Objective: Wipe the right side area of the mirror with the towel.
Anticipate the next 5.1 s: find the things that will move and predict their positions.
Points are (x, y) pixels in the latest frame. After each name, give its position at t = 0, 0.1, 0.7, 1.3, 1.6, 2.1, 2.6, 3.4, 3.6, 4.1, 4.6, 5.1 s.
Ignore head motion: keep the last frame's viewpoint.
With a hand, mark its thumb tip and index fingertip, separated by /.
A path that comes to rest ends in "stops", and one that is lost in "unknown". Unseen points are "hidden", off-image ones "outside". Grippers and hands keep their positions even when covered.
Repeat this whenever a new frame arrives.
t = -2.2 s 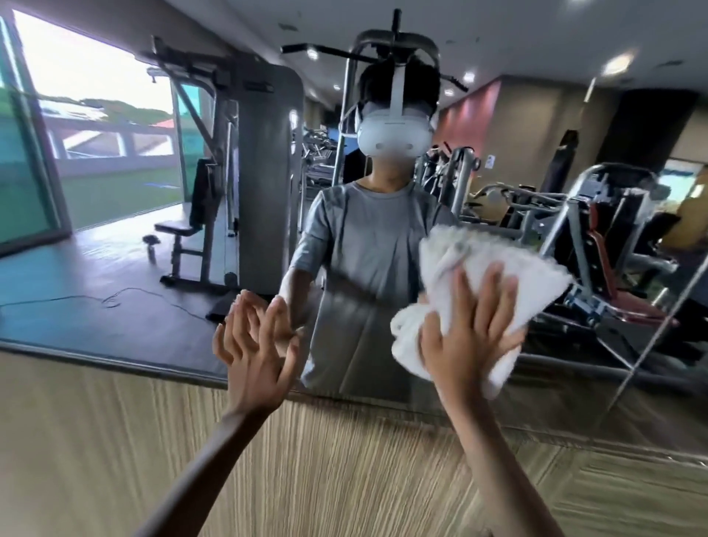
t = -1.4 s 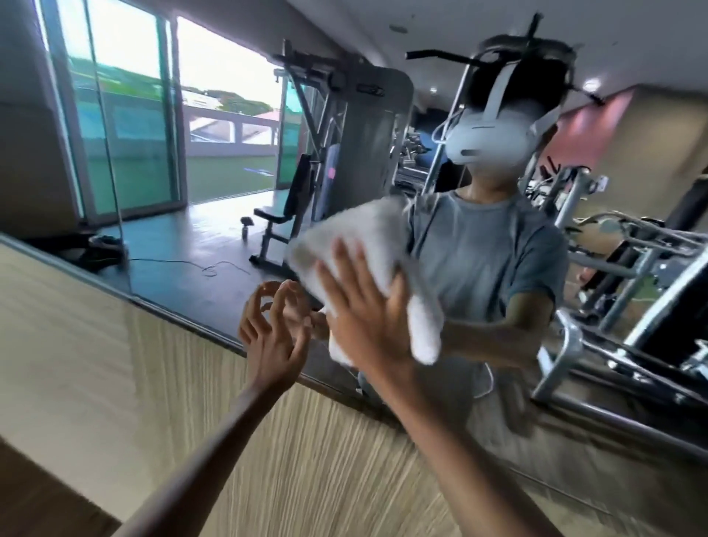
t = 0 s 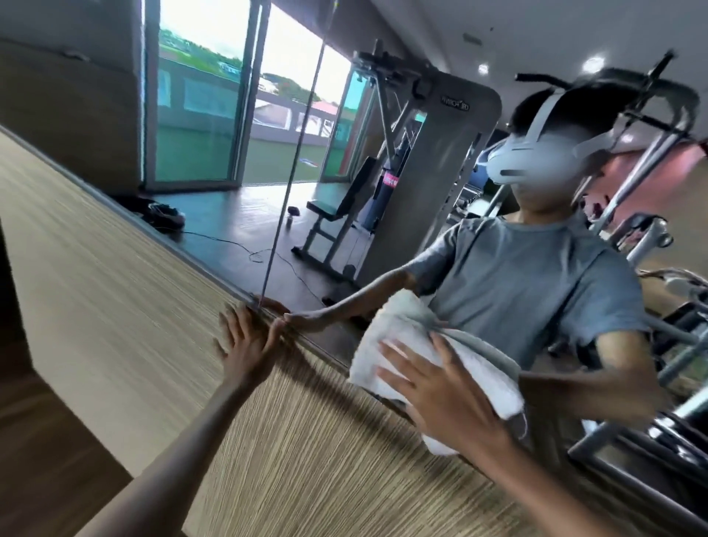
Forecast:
white towel: (437, 374) (429, 325) (360, 252) (338, 267) (298, 299) (376, 357) (367, 349) outside outside outside outside outside
left hand: (279, 323)/(240, 300) (272, 313)/(238, 290) (263, 312)/(240, 287) (242, 299)/(222, 289) (242, 298)/(228, 284) (252, 305)/(224, 289) (273, 321)/(240, 311) (525, 491)/(450, 460) (539, 499)/(457, 463) outside outside outside
right hand: (414, 395)/(384, 356) (404, 342)/(381, 303) (335, 269)/(318, 231) (305, 290)/(287, 253) (269, 327)/(255, 293) (356, 374)/(332, 345) (342, 371)/(328, 349) outside outside outside outside outside

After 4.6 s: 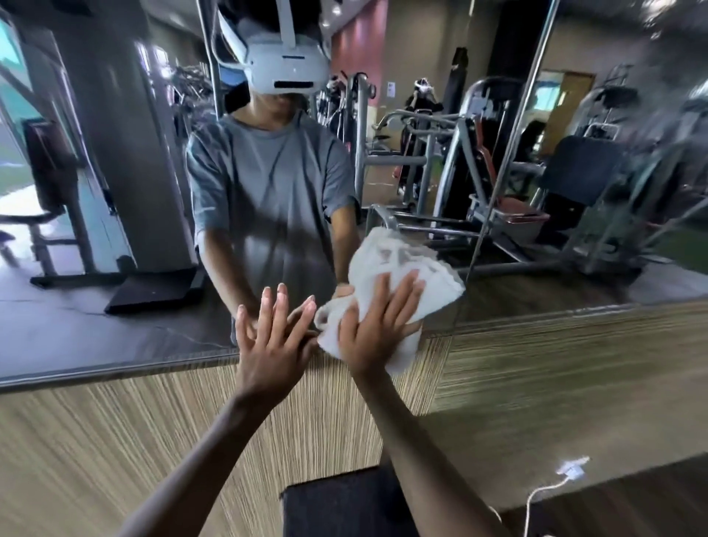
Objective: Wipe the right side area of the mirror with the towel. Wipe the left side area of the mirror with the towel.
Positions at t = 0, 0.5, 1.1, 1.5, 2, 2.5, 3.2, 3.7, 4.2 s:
white towel: (393, 299) (417, 305) (433, 315) (413, 337) (317, 330) (275, 355) outside outside outside
left hand: (313, 334)/(306, 297) (313, 334)/(305, 296) (312, 346)/(305, 299) (295, 395)/(287, 347) (218, 375)/(212, 331) (204, 375)/(200, 339) (256, 511)/(278, 512) outside outside
right hand: (353, 297)/(385, 268) (392, 284)/(430, 271) (421, 323)/(439, 294) (421, 339)/(430, 308) (301, 354)/(294, 320) (263, 372)/(265, 333) outside outside outside

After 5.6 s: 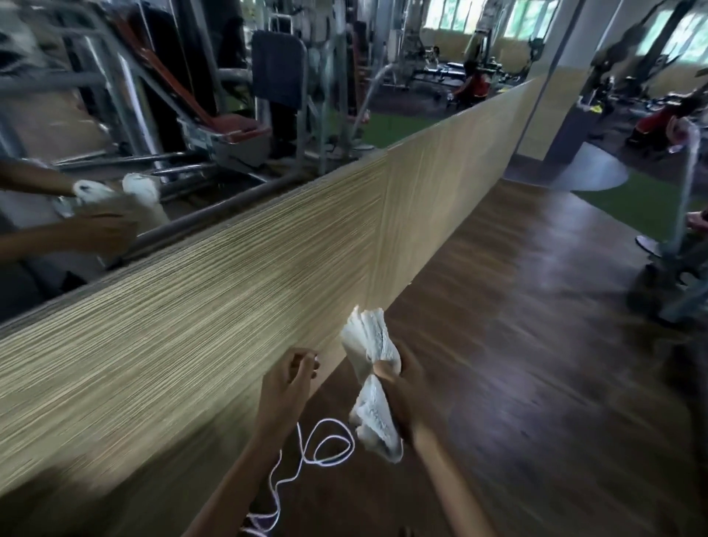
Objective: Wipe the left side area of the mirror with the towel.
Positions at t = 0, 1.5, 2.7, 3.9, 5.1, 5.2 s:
white towel: (373, 380) outside outside outside outside outside
left hand: (308, 355)/(318, 357) outside outside outside outside outside
right hand: (369, 361)/(369, 348) outside outside outside outside outside

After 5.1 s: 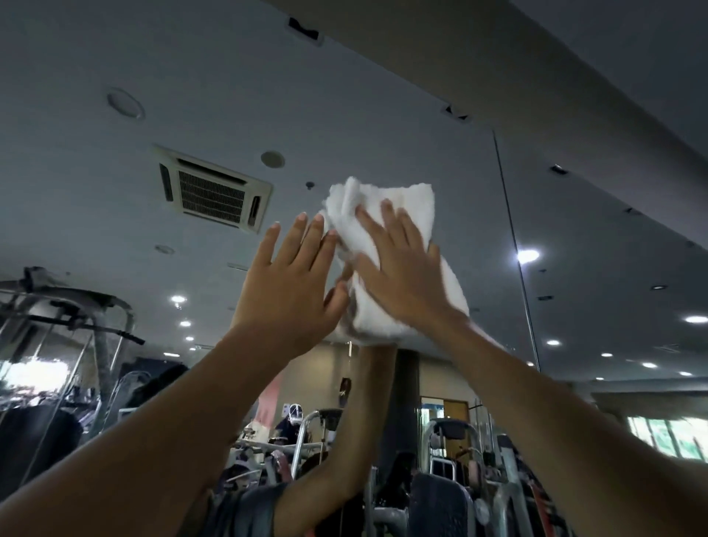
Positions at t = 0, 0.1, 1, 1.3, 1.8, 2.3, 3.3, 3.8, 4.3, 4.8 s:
white towel: (393, 257) (403, 289) (411, 294) (446, 295) (448, 300) (443, 306) (441, 324) (453, 344) (455, 333) (455, 333)
left hand: (348, 276)/(327, 225) (349, 276)/(326, 226) (339, 303)/(320, 250) (332, 320)/(316, 265) (331, 326)/(315, 270) (334, 324)/(317, 264) (333, 333)/(313, 274) (330, 335)/(312, 278) (332, 337)/(312, 276) (324, 362)/(308, 298)
right hand: (354, 250)/(363, 209) (368, 295)/(363, 245) (373, 290)/(379, 239) (414, 284)/(418, 246) (414, 278)/(430, 243) (409, 296)/(420, 253) (413, 326)/(409, 272) (421, 335)/(426, 287) (427, 319)/(433, 276) (427, 322)/(430, 276)

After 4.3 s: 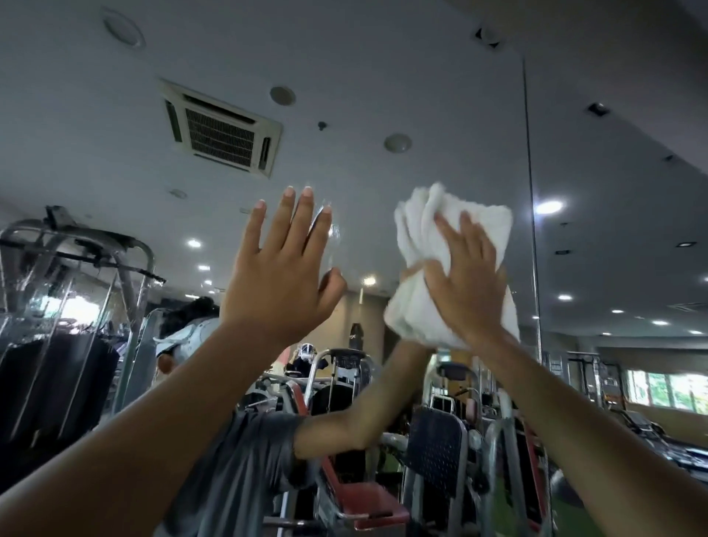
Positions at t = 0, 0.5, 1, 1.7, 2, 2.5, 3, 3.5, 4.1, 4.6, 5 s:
white towel: (456, 268) (455, 268) (452, 286) (407, 320) (432, 243) (432, 283) (425, 300) (414, 310) (391, 379) (413, 397) (403, 415)
left hand: (333, 265)/(315, 206) (325, 287)/(311, 228) (323, 289)/(312, 228) (321, 290)/(308, 231) (322, 293)/(308, 232) (315, 316)/(300, 252) (312, 349)/(291, 277) (310, 348)/(292, 278) (313, 350)/(291, 283) (301, 381)/(284, 310) (301, 403)/(284, 331)
right hand: (428, 253)/(439, 212) (429, 256)/(435, 212) (427, 275)/(436, 228) (370, 330)/(370, 270) (402, 224)/(424, 185) (398, 274)/(413, 225) (391, 287)/(413, 240) (375, 306)/(396, 253) (354, 391)/(360, 325) (372, 405)/(381, 339) (359, 421)/(370, 357)

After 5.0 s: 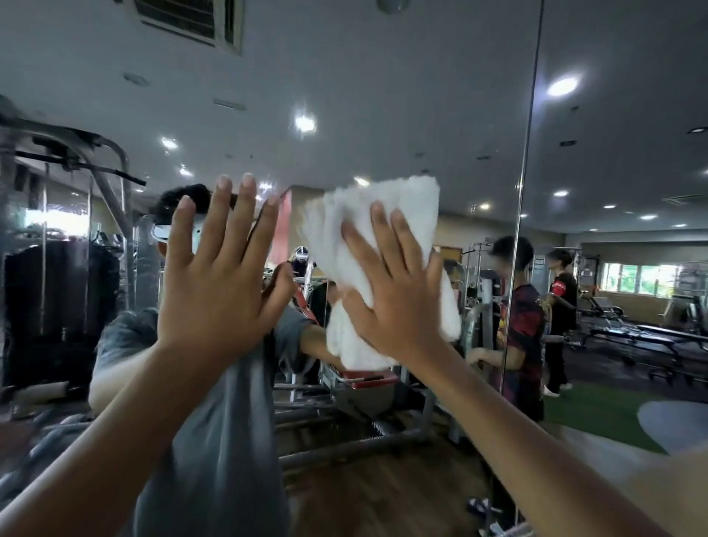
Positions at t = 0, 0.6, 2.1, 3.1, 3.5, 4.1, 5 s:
white towel: (382, 269) (403, 271) (413, 315) (415, 360) (397, 411) (427, 387) (414, 433)
left hand: (285, 257)/(262, 190) (281, 271)/(259, 204) (283, 274)/(260, 205) (280, 275)/(260, 206) (272, 321)/(259, 257) (269, 375)/(257, 317) (261, 413)/(256, 354)
right hand: (342, 275)/(351, 218) (367, 273)/(376, 216) (378, 323)/(384, 266) (385, 369)/(389, 313) (368, 427)/(366, 369) (397, 393)/(406, 338) (381, 443)/(389, 387)

